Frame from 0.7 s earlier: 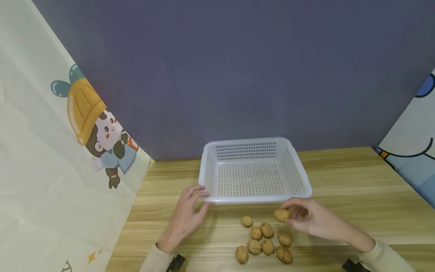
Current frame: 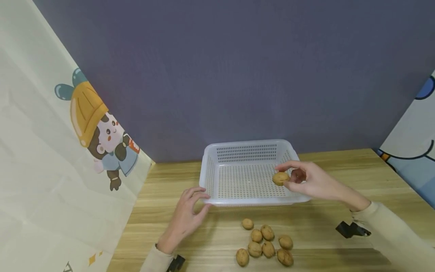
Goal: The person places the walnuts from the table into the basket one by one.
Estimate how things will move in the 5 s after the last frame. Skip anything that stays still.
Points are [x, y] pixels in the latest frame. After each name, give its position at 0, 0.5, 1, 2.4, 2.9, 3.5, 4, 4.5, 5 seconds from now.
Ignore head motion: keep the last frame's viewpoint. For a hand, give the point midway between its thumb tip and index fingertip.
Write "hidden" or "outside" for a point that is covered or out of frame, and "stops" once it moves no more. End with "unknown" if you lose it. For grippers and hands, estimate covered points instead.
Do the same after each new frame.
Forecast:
brown walnut: [280, 178] [262, 159] [256, 155] [260, 168] stops
right hand: [283, 179] [265, 159] [259, 154] [263, 166] [263, 158] [266, 207] [268, 233] stops

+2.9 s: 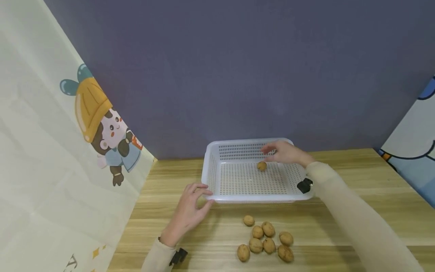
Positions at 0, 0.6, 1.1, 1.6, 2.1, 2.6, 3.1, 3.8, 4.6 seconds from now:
brown walnut: [268, 229] [268, 229] [268, 229] [268, 228] [267, 225] [267, 214] [260, 182] [252, 154] [253, 157]
right hand: [265, 156] [268, 205] [269, 230] [270, 232] [269, 228] [270, 218] [264, 183] [253, 154] [255, 157]

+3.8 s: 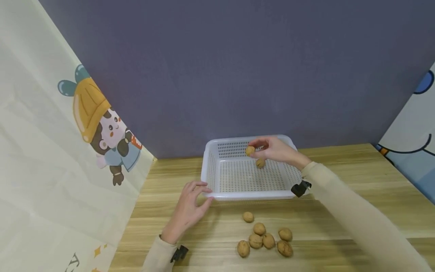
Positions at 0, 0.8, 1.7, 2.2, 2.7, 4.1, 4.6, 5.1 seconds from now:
brown walnut: [251, 151] [252, 155] [253, 162] stops
right hand: [252, 152] [254, 154] [255, 162] [247, 150] [248, 173] [279, 227] [284, 232] [288, 239]

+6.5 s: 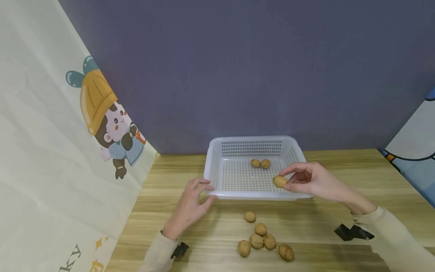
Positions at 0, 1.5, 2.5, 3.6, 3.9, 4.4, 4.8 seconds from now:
brown walnut: [279, 181] [249, 158] [246, 164] stops
right hand: [286, 183] [251, 158] [249, 163] [255, 175] [255, 210] [253, 219] [250, 218]

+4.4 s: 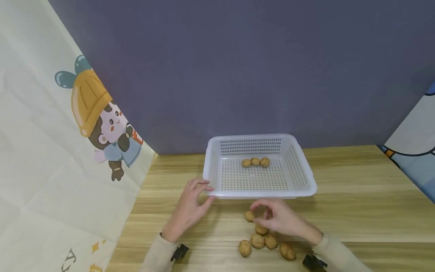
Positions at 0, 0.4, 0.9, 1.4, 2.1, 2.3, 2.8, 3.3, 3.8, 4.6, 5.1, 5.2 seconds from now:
small brown walnut: [250, 216] [250, 216] [250, 218] [249, 222] [252, 203] [253, 189] [250, 155] [252, 150] [252, 159] [250, 170] stops
right hand: [254, 219] [251, 218] [252, 222] [249, 227] [252, 208] [253, 194] [251, 157] [252, 150] [253, 158] [253, 172] [252, 166] [252, 159]

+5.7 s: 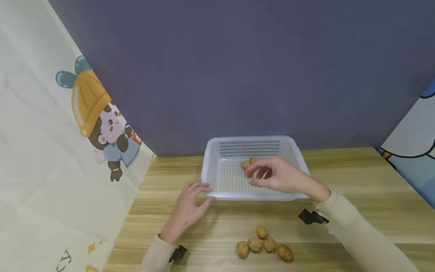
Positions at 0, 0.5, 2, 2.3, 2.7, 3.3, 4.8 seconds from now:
brown walnut: [262, 232] [262, 232] [259, 228] [262, 226] [263, 198] [257, 160] [258, 164]
right hand: [252, 182] [259, 228] [263, 231] [266, 228] [269, 200] [262, 161] [261, 164]

